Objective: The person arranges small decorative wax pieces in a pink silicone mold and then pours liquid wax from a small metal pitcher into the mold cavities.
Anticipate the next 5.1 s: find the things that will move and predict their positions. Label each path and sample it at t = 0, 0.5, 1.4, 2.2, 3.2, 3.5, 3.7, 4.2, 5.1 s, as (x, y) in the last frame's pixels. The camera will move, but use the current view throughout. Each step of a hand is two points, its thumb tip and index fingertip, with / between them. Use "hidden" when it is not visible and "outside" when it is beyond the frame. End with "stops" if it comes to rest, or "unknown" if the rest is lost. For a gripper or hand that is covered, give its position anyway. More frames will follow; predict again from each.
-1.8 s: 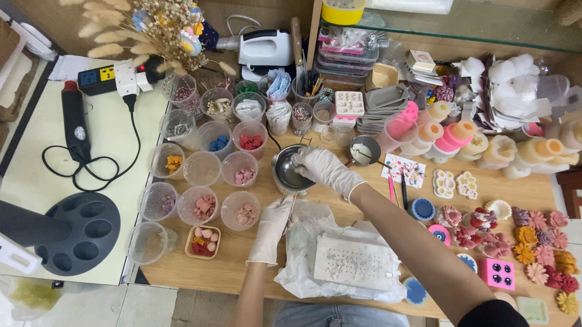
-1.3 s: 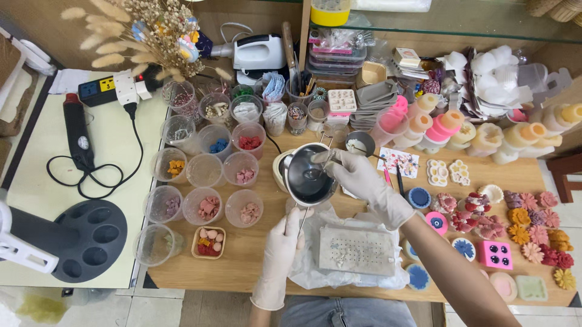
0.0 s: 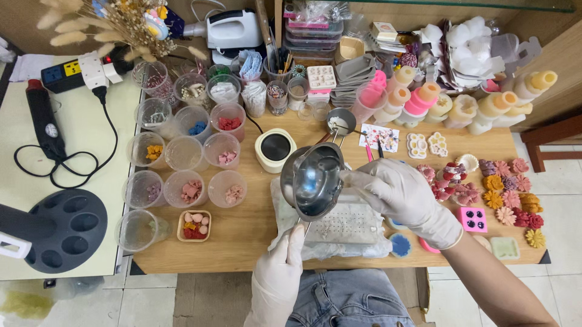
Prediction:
small steel pouring pot with wire handle: (313, 180) (315, 179) (314, 185) (315, 187) (429, 193) (456, 202) (441, 202) (433, 199) (433, 202)
small metal spoon: (338, 180) (331, 179) (317, 187) (315, 183) (485, 204) (551, 223) (531, 228) (511, 223) (501, 221)
left hand: (297, 240)/(300, 229) (303, 238)/(305, 228) (307, 235)/(307, 229) (308, 237)/(308, 232) (401, 233)/(397, 234) (432, 232)/(422, 235) (414, 240)/(412, 231) (402, 246)/(416, 225) (414, 240)/(412, 237)
right hand: (360, 192)/(345, 177) (346, 193)/(340, 183) (334, 186)/(329, 177) (334, 184)/(329, 174) (541, 216)/(532, 213) outside (567, 241)/(559, 239) (522, 233)/(526, 230) (498, 237)/(500, 226)

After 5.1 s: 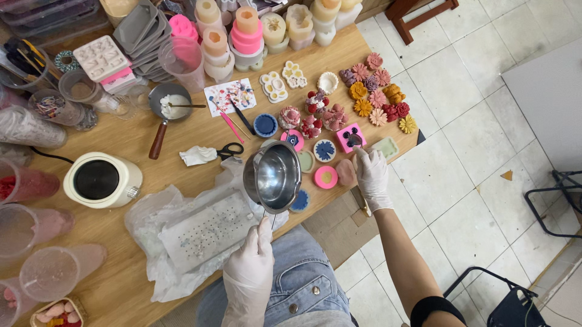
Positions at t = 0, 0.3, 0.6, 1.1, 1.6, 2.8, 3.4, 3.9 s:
small steel pouring pot with wire handle: (272, 176) (271, 177) (272, 176) (277, 178) (288, 179) (270, 190) (263, 184) (265, 186)
small metal spoon: (356, 142) (355, 142) (355, 143) (359, 144) (336, 158) (334, 166) (358, 136) (352, 136)
left hand: (265, 231)/(265, 226) (264, 231)/(263, 228) (263, 233)/(264, 226) (268, 233)/(269, 223) (279, 232)/(278, 231) (269, 239)/(258, 254) (258, 239)/(252, 245) (262, 235)/(255, 243)
right hand: (358, 158)/(355, 147) (355, 163)/(353, 154) (356, 165)/(351, 155) (361, 164)/(358, 154) (382, 164)/(375, 160) (379, 170)/(368, 170) (367, 147)/(367, 141) (355, 158)/(351, 147)

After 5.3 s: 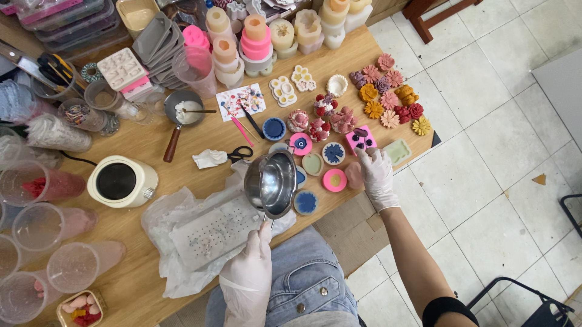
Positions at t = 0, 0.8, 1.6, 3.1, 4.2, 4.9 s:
small steel pouring pot with wire handle: (271, 183) (279, 189) (262, 189) (263, 190) (264, 191) (227, 194)
small metal spoon: (359, 135) (293, 190) (372, 137) (372, 129) (371, 129) (225, 204)
left hand: (267, 232)/(258, 246) (278, 236)/(267, 250) (261, 242)/(254, 248) (263, 237)/(253, 253) (264, 239)/(255, 255) (223, 244)/(240, 254)
right hand: (363, 162)/(356, 149) (310, 197)/(301, 189) (405, 148)/(397, 146) (374, 150)/(368, 141) (373, 151)/(367, 141) (266, 212)/(257, 201)

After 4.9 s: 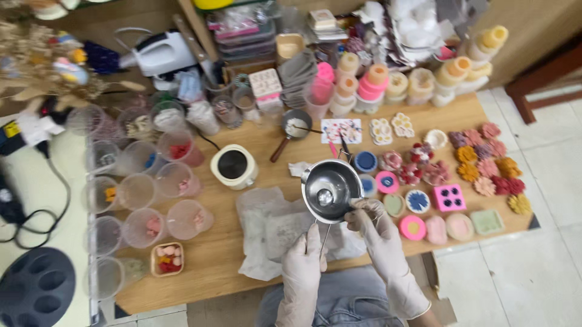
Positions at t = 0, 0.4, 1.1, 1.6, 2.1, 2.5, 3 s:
small steel pouring pot with wire handle: (331, 191) (247, 178) (223, 167) (230, 154) stops
small metal spoon: (329, 197) (243, 180) hidden hidden hidden hidden hidden
left hand: (315, 230)/(324, 245) (239, 215)/(255, 231) (217, 200)/(239, 205) (227, 253)/(219, 258) (211, 267)/(205, 274) (182, 274)/(176, 276) (100, 271)/(36, 247)
right hand: (363, 214)/(355, 204) (274, 225)/(276, 197) (321, 228)/(323, 202) (344, 188)/(343, 167) (339, 155)/(337, 141) (251, 177)/(259, 155) (152, 200)/(163, 145)

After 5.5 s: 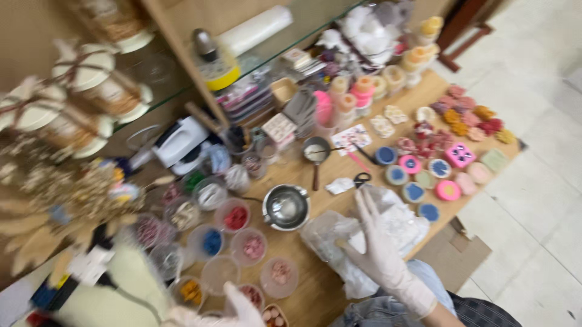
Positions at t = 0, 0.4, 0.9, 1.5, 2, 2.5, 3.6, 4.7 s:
left hand: (228, 284)/(176, 312) (223, 290)/(170, 309) (232, 307)/(190, 316) (243, 297)/(202, 303) (243, 296)/(201, 305) (242, 299)/(200, 309) (244, 301)/(204, 308) (263, 289)/(224, 290)
right hand: (340, 246)/(358, 193) (298, 229)/(290, 211) (233, 215)/(222, 210) (245, 213)/(241, 212) (246, 215)/(245, 212) (242, 218)/(238, 218) (246, 221)/(241, 221) (305, 201)/(297, 197)

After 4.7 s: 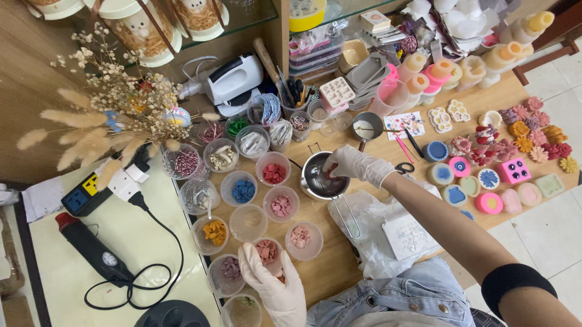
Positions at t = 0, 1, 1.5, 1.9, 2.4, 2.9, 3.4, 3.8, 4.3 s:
left hand: (284, 254)/(248, 246) (283, 255)/(246, 245) (273, 255)/(237, 248) (268, 255)/(234, 248) (284, 250)/(273, 237) (303, 249)/(290, 234) (304, 198)/(295, 190) (290, 161)/(283, 163) (293, 159)/(287, 163)
right hand: (333, 177)/(325, 171) (340, 174)/(325, 169) (303, 149)/(292, 140) (279, 168)/(277, 164) (347, 172)/(353, 169) (412, 176)/(416, 172) (466, 173)/(462, 164) (477, 135)/(472, 128) (465, 131)/(460, 124)

